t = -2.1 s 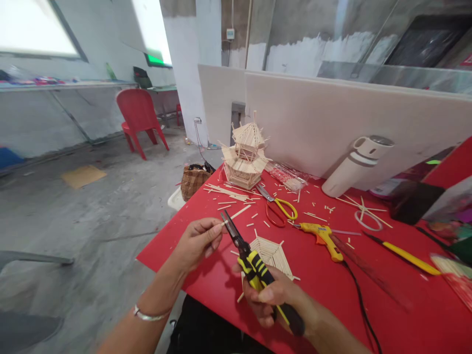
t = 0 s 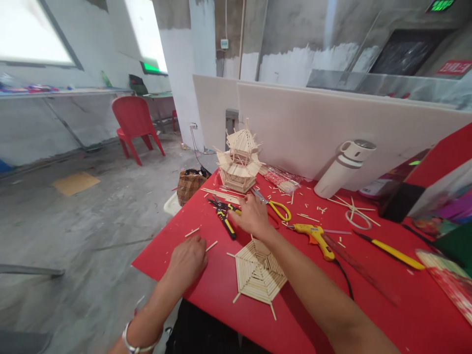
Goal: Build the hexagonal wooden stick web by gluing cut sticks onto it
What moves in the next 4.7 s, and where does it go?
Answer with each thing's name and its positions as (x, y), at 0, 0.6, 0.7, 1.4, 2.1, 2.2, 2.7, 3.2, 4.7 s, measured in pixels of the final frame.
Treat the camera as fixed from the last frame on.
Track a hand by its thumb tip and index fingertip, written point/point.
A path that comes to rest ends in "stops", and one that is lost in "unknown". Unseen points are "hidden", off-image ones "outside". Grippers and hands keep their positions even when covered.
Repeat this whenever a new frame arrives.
scissors with red and yellow handles: (271, 206) (269, 202) (270, 201) (255, 238) (241, 240) (240, 240) (282, 203) (290, 203) (290, 203)
short thin wooden stick: (211, 247) (229, 233) (227, 230) (221, 228) (210, 233) (209, 233) (220, 233) (238, 239) (227, 233)
left hand: (200, 251)/(203, 255) (230, 237)/(226, 234) (229, 235)/(227, 225) (227, 230)/(227, 233) (215, 235)/(218, 230) (213, 235)/(215, 225) (224, 236)/(222, 240) (240, 242)/(239, 246) (233, 234)/(228, 230)
right hand: (233, 211)/(241, 201) (266, 204)/(271, 199) (270, 205)/(274, 199) (249, 249)/(250, 227) (239, 251)/(240, 228) (238, 251)/(238, 228) (282, 213)/(279, 200) (285, 236)/(281, 234) (284, 260)/(281, 261)

